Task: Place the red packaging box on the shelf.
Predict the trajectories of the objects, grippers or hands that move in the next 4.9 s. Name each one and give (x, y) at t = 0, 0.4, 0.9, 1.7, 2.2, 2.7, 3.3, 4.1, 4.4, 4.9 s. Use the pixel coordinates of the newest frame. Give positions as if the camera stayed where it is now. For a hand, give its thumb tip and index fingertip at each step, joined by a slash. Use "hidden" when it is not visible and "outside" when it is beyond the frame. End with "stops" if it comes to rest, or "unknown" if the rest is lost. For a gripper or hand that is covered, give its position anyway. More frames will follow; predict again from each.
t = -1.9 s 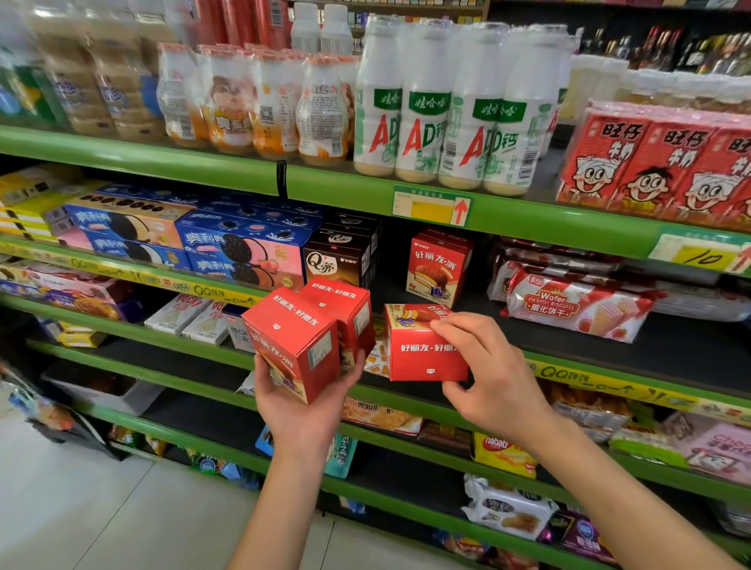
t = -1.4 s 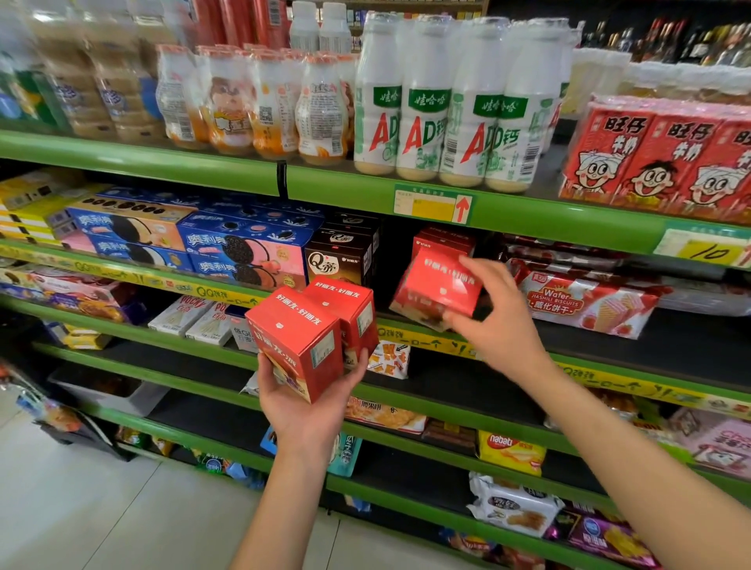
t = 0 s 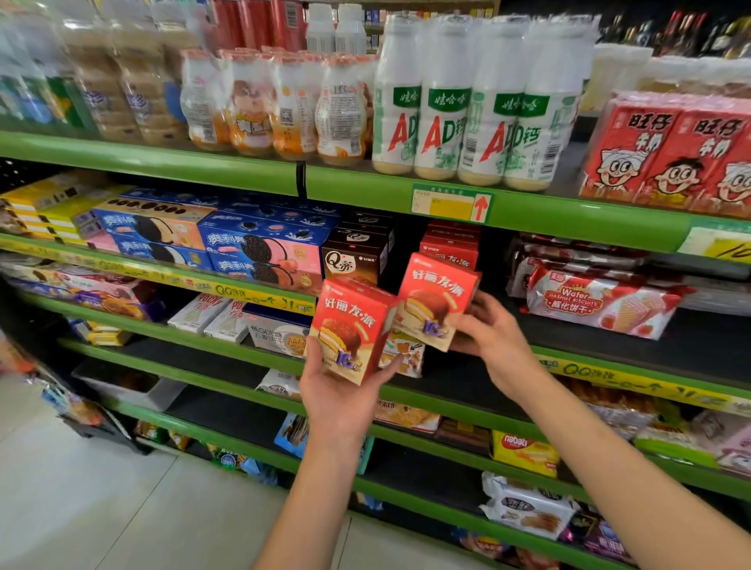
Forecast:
red Choco Pie box: (434, 301) (434, 305) (441, 282) (449, 251) hidden hidden hidden hidden hidden hidden
red Choco Pie box: (351, 329) (355, 328) (391, 313) (446, 283) (444, 267) (419, 261) (408, 256) (410, 274) stops
left hand: (325, 334)/(349, 321) (340, 338)/(351, 319) (376, 330)/(385, 319) (423, 290)/(412, 276) (472, 286)/(461, 249) (459, 267)/(454, 246) (442, 260)/(435, 244) (330, 388)/(342, 381) outside outside
right hand: (442, 319)/(453, 294) (449, 321)/(456, 295) (450, 296)/(471, 263) (453, 283)/(466, 262) (499, 241)/(482, 239) (460, 234)/(446, 236) (446, 218)/(426, 220) (391, 360)/(382, 357) outside outside

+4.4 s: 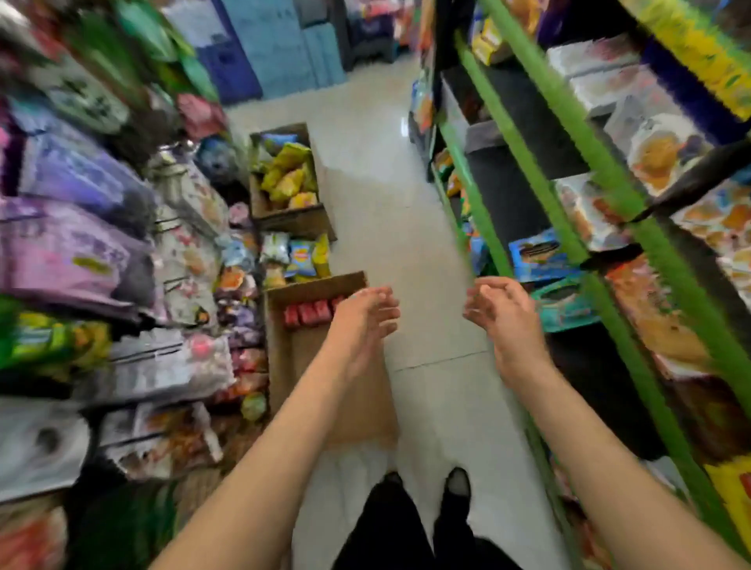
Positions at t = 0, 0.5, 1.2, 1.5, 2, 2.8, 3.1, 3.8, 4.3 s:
red Choco Pie box: (291, 316) (291, 316) (291, 316) (291, 318) (294, 326) (299, 288) (315, 248) (745, 313) outside
red Choco Pie box: (307, 314) (307, 314) (307, 314) (307, 314) (309, 321) (324, 282) (353, 255) outside outside
red Choco Pie box: (323, 310) (323, 310) (323, 310) (323, 310) (321, 316) (346, 277) (393, 257) outside outside
red Choco Pie box: (338, 306) (338, 306) (338, 306) (335, 309) (333, 313) hidden hidden outside hidden
left hand: (384, 298)/(392, 291) (227, 366)/(231, 359) (297, 322)/(291, 313) (291, 320)/(294, 304) (306, 332)/(302, 310) (315, 291)/(319, 265) (349, 280)/(358, 216) outside outside
right hand: (481, 291)/(477, 286) (298, 336)/(290, 336) (337, 309)/(334, 293) (338, 310)/(327, 298) (328, 326)/(323, 306) (342, 273)/(338, 252) (395, 287)/(399, 225) outside unknown

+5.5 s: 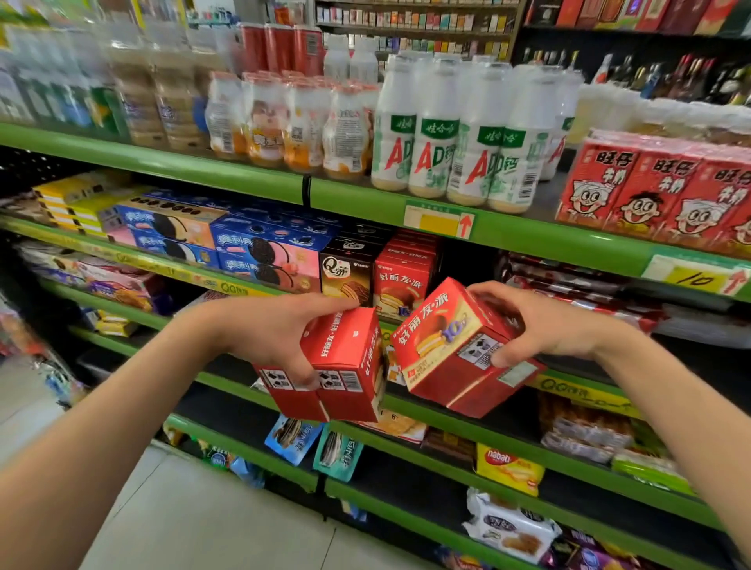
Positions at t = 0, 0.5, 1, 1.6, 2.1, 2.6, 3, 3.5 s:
red Choco Pie box: (290, 378) (306, 375) (264, 399) (262, 416) (243, 420) (238, 420) (270, 428) (298, 447)
red Choco Pie box: (346, 364) (356, 368) (315, 389) (309, 396) (290, 407) (288, 410) (312, 424) (344, 443)
red Choco Pie box: (444, 341) (407, 369) (363, 404) (355, 402) (337, 398) (331, 378) (326, 368) hidden
red Choco Pie box: (490, 374) (460, 395) (417, 416) (413, 402) (392, 390) (386, 374) (369, 356) (367, 368)
left hand: (322, 381)/(357, 295) (340, 383)/(376, 309) (289, 400)/(340, 332) (280, 401)/(323, 339) (272, 397)/(311, 346) (273, 421)/(311, 365) (295, 430)/(324, 362) (326, 434)/(344, 372)
right hand: (491, 365)/(460, 298) (408, 391)/(418, 323) (446, 416)/(404, 336) (422, 378)/(394, 360) (398, 363)/(362, 377) (399, 366)/(365, 377) (382, 353)/(365, 362) (374, 378)/(370, 351)

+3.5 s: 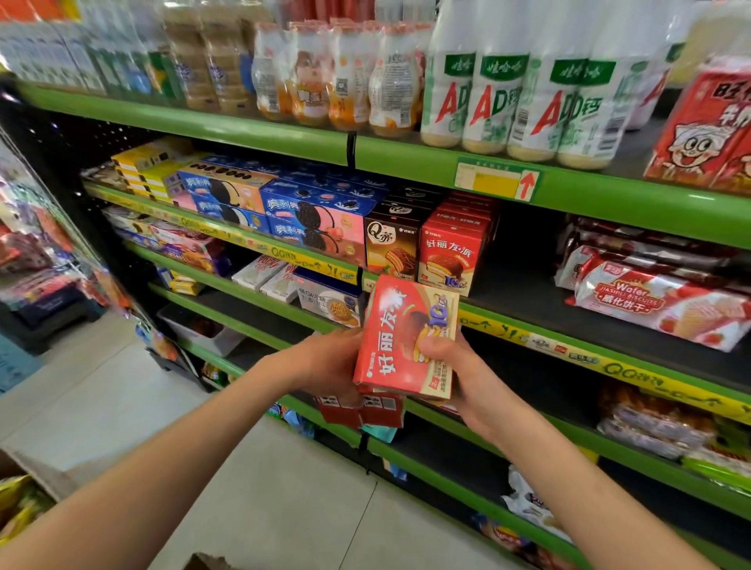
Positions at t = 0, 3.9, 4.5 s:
red Choco Pie box: (338, 408) (388, 443) hidden
red Choco Pie box: (383, 409) (432, 415) (403, 442)
red Choco Pie box: hidden (360, 368) (386, 356)
red Choco Pie box: (407, 337) (514, 261) (543, 222)
left hand: (365, 399)/(385, 339) (350, 386)/(348, 390) (394, 414)/(400, 406)
right hand: (413, 349)/(412, 320) (514, 279)/(543, 239) (380, 426)/(385, 334)

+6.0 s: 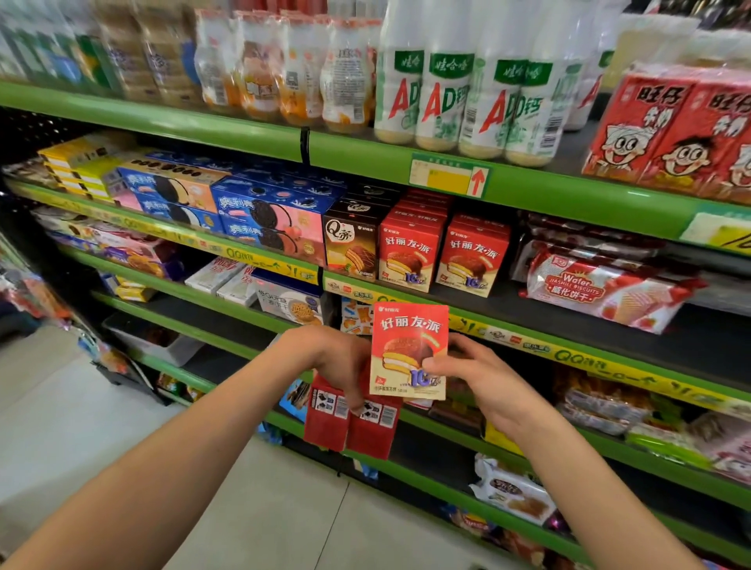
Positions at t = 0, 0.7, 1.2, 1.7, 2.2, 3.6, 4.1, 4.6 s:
red Choco Pie box: (329, 413) (326, 408) (326, 404) (352, 379) (355, 384) (386, 314) (385, 319) (444, 301)
red Choco Pie box: (374, 424) (373, 405) (374, 395) (401, 361) (409, 360) (474, 349) (475, 350) (498, 328)
red Choco Pie box: (410, 350) (482, 263) (473, 254) (488, 248) stops
left hand: (365, 412)/(392, 369) (358, 409)/(388, 347) (356, 398)/(386, 336) (377, 369)/(403, 305) (363, 364)/(405, 302) (376, 279)/(377, 270) (374, 283)/(378, 275) (457, 266)/(456, 250)
right hand: (417, 366)/(421, 343) (480, 283)/(501, 256) (476, 266)/(491, 253) (395, 403)/(414, 320) (425, 379)/(419, 350) (488, 334)/(461, 338) (489, 336)/(465, 337) (519, 318)/(483, 314)

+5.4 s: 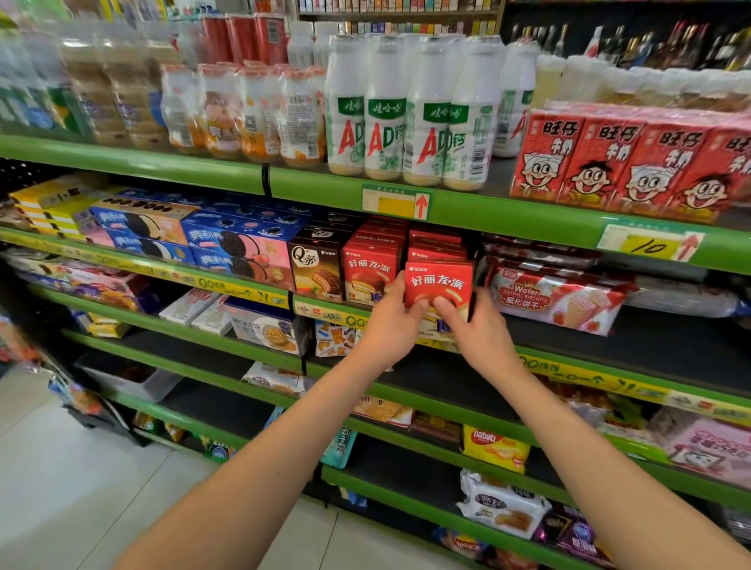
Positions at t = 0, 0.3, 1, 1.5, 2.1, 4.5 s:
red Choco Pie box: (438, 291) (437, 281) (448, 283) (454, 287) (443, 288) (429, 283)
left hand: (425, 297)/(419, 271) (419, 283)/(413, 263) (437, 291)/(440, 243) (448, 291)/(460, 242) (435, 292)/(440, 240) (418, 274)/(428, 233)
right hand: (436, 296)/(457, 290) (434, 287)/(457, 275) (430, 305)/(451, 275) (434, 307)/(458, 270) (484, 257)/(472, 238) (442, 225)/(439, 232)

